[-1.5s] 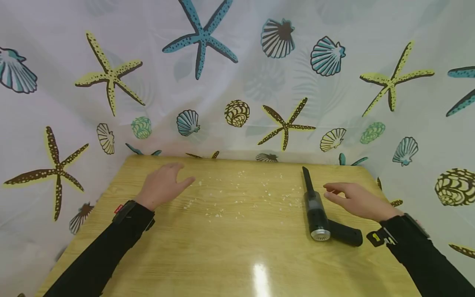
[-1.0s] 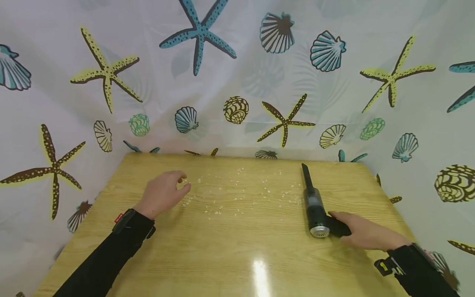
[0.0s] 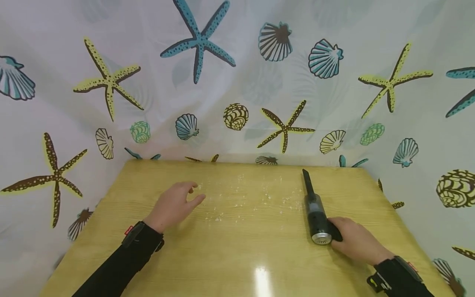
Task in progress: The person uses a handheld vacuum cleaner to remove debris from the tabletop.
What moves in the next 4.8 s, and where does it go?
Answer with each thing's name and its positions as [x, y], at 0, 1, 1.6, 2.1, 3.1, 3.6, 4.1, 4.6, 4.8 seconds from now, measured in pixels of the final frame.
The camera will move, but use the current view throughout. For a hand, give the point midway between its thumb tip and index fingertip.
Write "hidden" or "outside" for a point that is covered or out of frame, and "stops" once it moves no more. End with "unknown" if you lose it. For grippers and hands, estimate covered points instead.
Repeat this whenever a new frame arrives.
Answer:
black handheld vacuum cleaner: [317, 219] [323, 204] [324, 209] [337, 220] [350, 229] [348, 230] [344, 229] [334, 226] [331, 225]
left hand: [204, 190] [272, 182] [315, 206] [328, 221] [338, 230] [337, 230] [334, 230] [324, 228] [321, 227]
right hand: [325, 226] [329, 217] [334, 222] [346, 232] [357, 244] [356, 245] [352, 244] [342, 241] [339, 241]

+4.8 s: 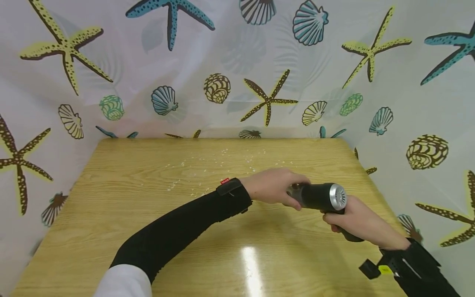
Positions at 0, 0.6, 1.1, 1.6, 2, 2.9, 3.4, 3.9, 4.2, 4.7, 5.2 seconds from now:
black handheld vacuum cleaner: [312, 196] [298, 193] [291, 192] [285, 191] [282, 191] [278, 190] [269, 188] [263, 189] [261, 188] [257, 188] [252, 189]
left hand: [304, 197] [291, 196] [285, 194] [279, 193] [276, 194] [272, 192] [264, 191] [258, 191] [255, 191] [252, 192] [247, 193]
right hand: [319, 209] [305, 204] [298, 205] [292, 202] [289, 203] [285, 203] [279, 200] [273, 200] [270, 200] [267, 198] [262, 200]

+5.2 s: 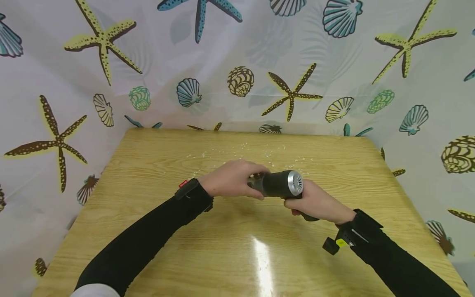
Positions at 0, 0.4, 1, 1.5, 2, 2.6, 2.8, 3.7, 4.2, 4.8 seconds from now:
black handheld vacuum cleaner: [272, 184] [269, 184] [268, 184] [266, 182] [266, 180] [264, 177] [266, 176] [277, 178] stops
left hand: [268, 187] [264, 188] [263, 186] [261, 183] [262, 182] [261, 178] [262, 178] [273, 180] [275, 177] [273, 174]
right hand: [282, 196] [279, 195] [276, 193] [274, 191] [274, 189] [272, 188] [273, 187] [285, 189] stops

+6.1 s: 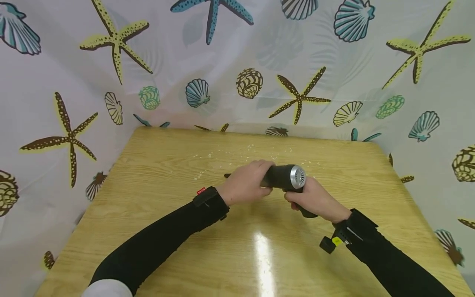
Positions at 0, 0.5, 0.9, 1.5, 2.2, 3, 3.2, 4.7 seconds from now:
black handheld vacuum cleaner: [277, 176] [273, 175] [270, 175] [264, 173] [260, 173] [250, 173] [248, 173] [254, 172]
left hand: [272, 177] [270, 177] [266, 175] [259, 173] [254, 175] [245, 174] [244, 174] [250, 172]
right hand: [284, 187] [280, 186] [277, 185] [271, 183] [265, 182] [256, 181] [255, 181] [260, 179]

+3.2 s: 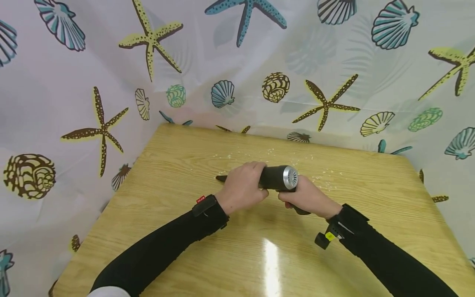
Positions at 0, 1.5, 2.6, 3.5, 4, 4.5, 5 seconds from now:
black handheld vacuum cleaner: [270, 177] [276, 177] [270, 174] [251, 168] [244, 166] [243, 165] [256, 167]
left hand: [265, 178] [272, 176] [265, 174] [247, 168] [240, 166] [238, 166] [252, 167]
right hand: [276, 186] [283, 185] [275, 183] [256, 176] [248, 175] [247, 173] [260, 174]

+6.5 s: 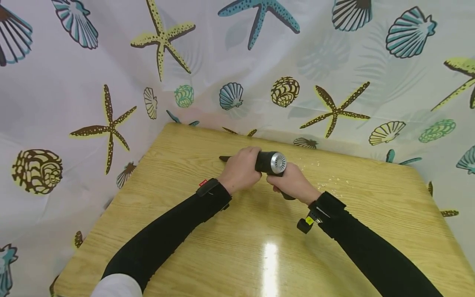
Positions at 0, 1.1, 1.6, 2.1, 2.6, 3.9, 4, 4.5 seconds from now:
black handheld vacuum cleaner: [263, 162] [282, 169] [280, 167] [281, 166] [282, 166] [288, 162] stops
left hand: [259, 160] [277, 168] [275, 166] [277, 165] [278, 164] [284, 162] stops
right hand: [267, 173] [285, 180] [283, 179] [285, 179] [285, 178] [291, 175] [290, 175] [288, 172]

